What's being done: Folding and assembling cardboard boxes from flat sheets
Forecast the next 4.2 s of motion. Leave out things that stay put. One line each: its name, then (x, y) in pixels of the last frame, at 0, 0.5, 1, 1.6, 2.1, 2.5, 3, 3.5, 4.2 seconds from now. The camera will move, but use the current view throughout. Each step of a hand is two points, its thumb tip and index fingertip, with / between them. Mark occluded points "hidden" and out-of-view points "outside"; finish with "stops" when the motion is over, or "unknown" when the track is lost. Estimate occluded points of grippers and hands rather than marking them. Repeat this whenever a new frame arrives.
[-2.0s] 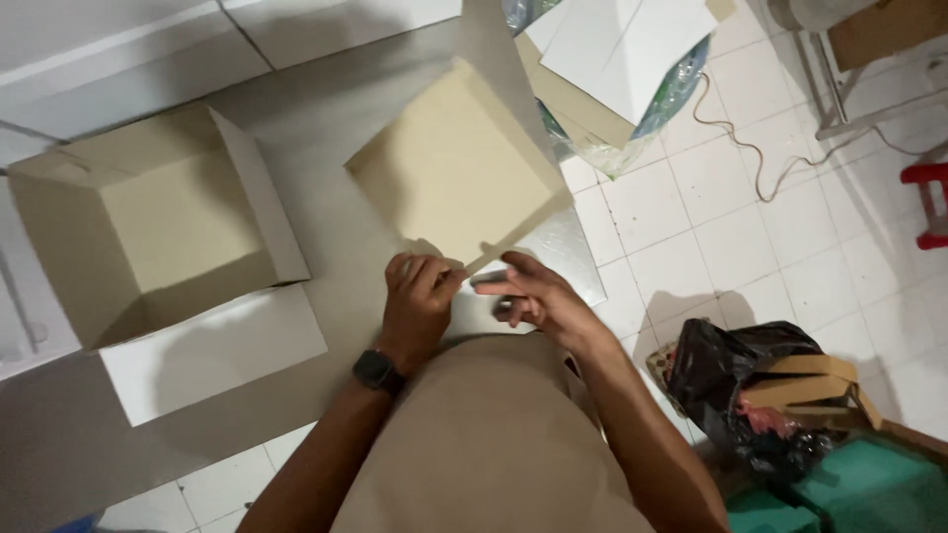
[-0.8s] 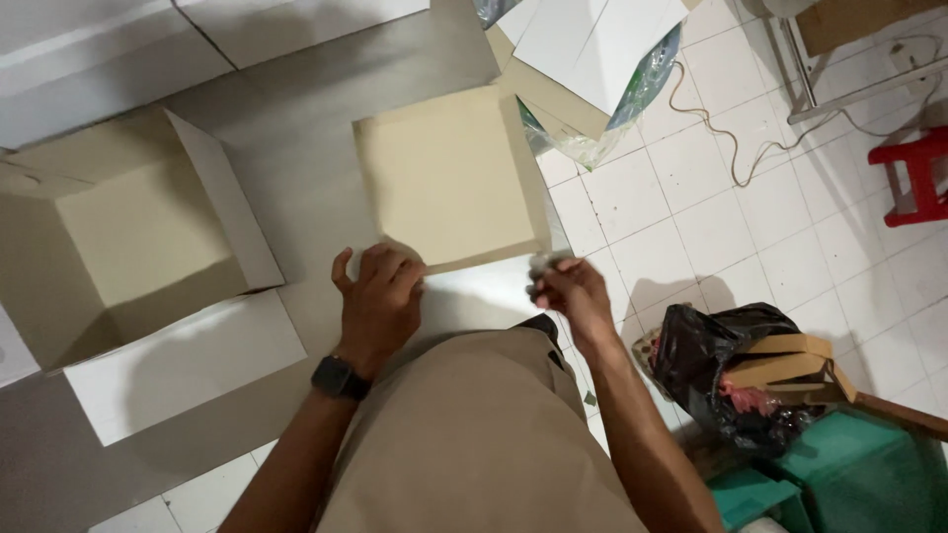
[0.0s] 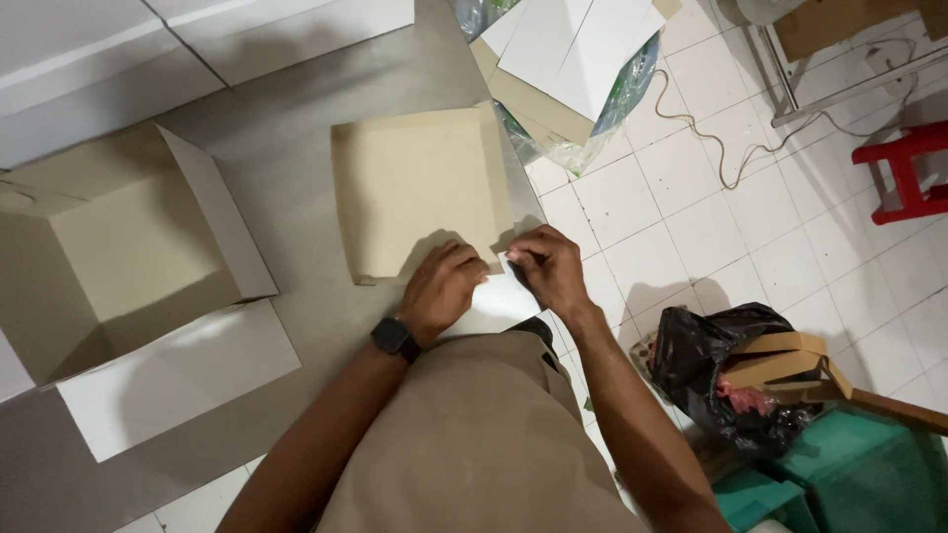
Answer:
shallow white cardboard box lid: (419, 192) (413, 194) (402, 205) (395, 214) (398, 212) (389, 227) (433, 198) (442, 183) (445, 197)
left hand: (489, 275)/(480, 278) (483, 260)/(483, 260) (477, 262)/(478, 262) (478, 265)/(481, 261) (479, 269)/(485, 266) (477, 279)/(486, 279) (476, 289)/(470, 293) (458, 293)/(460, 252) (475, 314)/(470, 302)
right hand: (507, 253)/(507, 250) (500, 270)/(510, 257) (494, 279)/(516, 262) (492, 275)/(515, 257) (492, 280)/(514, 257) (489, 278)/(512, 259) (500, 277)/(514, 251) (567, 250)/(576, 255) (484, 276)/(511, 260)

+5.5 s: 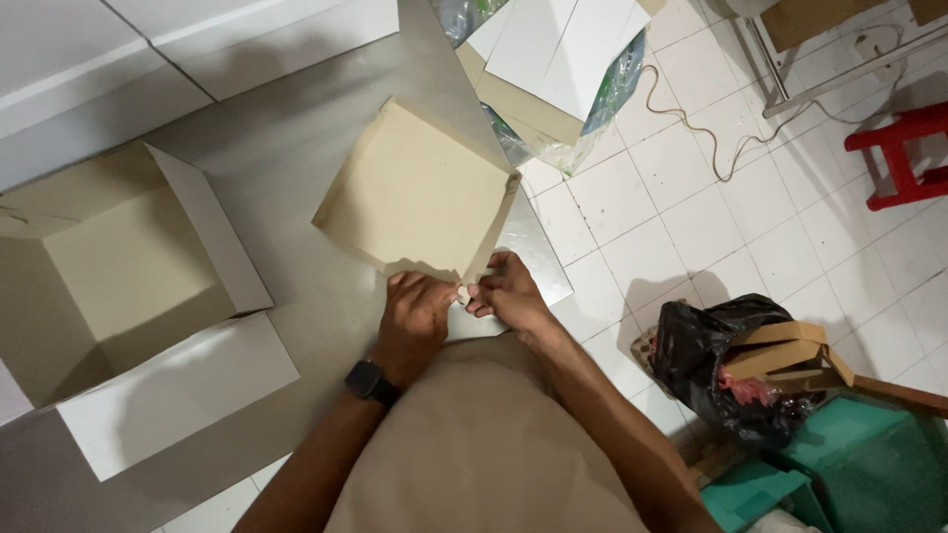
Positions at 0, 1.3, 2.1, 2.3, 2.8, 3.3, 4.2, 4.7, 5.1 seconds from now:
shallow white cardboard box lid: (418, 194) (390, 199) (456, 192) (456, 190) (445, 186) (436, 183) (379, 237) (412, 184) (496, 172)
deep white cardboard box base: (118, 271) (118, 271) (118, 271) (118, 271) (118, 271) (118, 271) (118, 271) (118, 271) (107, 244)
left hand: (454, 293)/(454, 297) (455, 299)/(450, 292) (427, 275)/(425, 286) (428, 279)/(422, 290) (433, 283)/(418, 295) (434, 282)/(417, 290) (291, 300)/(306, 312) outside (75, 348)/(70, 332)
right hand: (469, 288)/(487, 264) (479, 261)/(461, 263) (477, 296)/(477, 290) (440, 291)/(431, 285) (440, 282)/(437, 288) (435, 278)/(429, 282) (544, 225)/(562, 115) (483, 172)/(471, 153) (568, 172)/(542, 146)

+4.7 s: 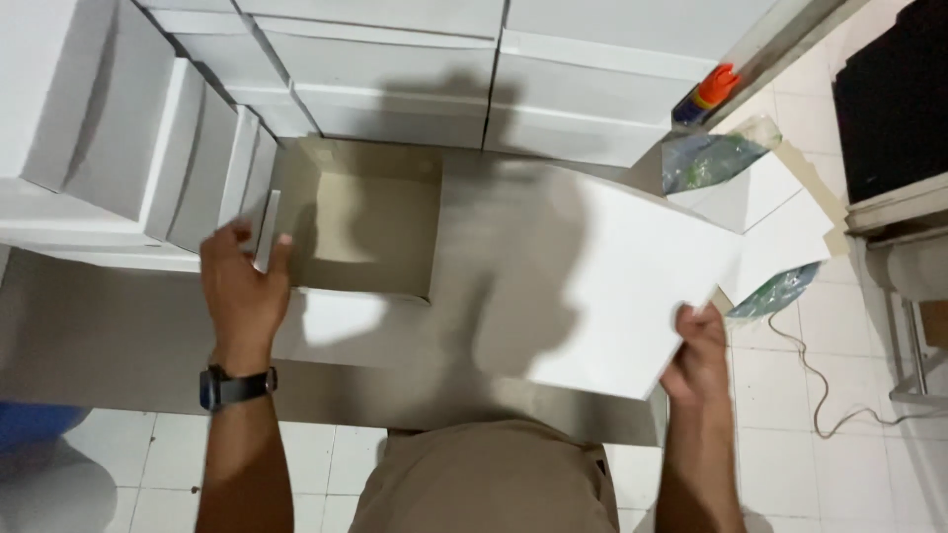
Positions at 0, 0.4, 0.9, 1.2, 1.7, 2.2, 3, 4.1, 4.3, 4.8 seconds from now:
shallow white cardboard box lid: (610, 281) (682, 310) (606, 303) (601, 299) (609, 292) (586, 269) (576, 241) (582, 263) (584, 275) (580, 290)
deep white cardboard box base: (360, 219) (420, 210) (506, 228) (506, 228) (506, 228) (506, 228) (506, 228) (506, 228) (506, 228) (554, 312)
left hand: (289, 240)/(255, 228) (330, 257)/(332, 245) (460, 285)/(457, 273) (526, 319)/(532, 313) (553, 321)/(537, 278) (527, 292)/(507, 255) (516, 261)/(504, 249) (528, 296)/(505, 272) (531, 312)/(498, 279) (532, 352)/(499, 321)
right hand: (681, 306)/(671, 285) (756, 345)/(732, 312) (692, 299)/(679, 280) (683, 270)/(675, 256) (665, 259)/(672, 254) (644, 235)/(644, 231) (620, 196)/(630, 202) (622, 217)/(640, 221) (634, 240)/(643, 240) (666, 320)/(668, 328)

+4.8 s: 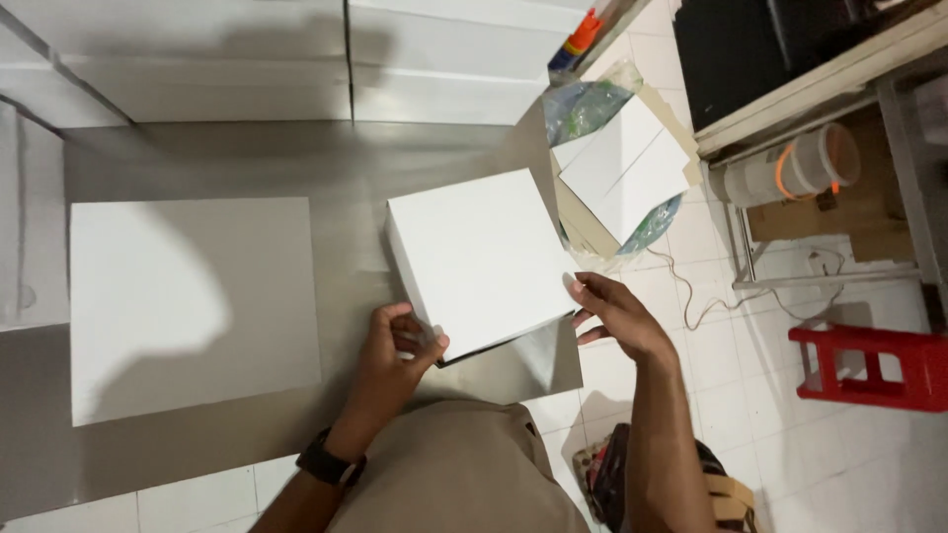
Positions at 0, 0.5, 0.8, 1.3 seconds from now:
shallow white cardboard box lid: (483, 262) (472, 238) (476, 219) (474, 201)
deep white cardboard box base: (459, 333) (496, 274) (502, 259) (504, 236)
left hand: (446, 337)/(406, 309) (446, 323)/(411, 314) (443, 307)/(412, 303) (436, 283)/(404, 281)
right hand: (567, 278)/(569, 281) (565, 269)/(557, 287) (565, 259)/(556, 270) (561, 243)/(557, 259)

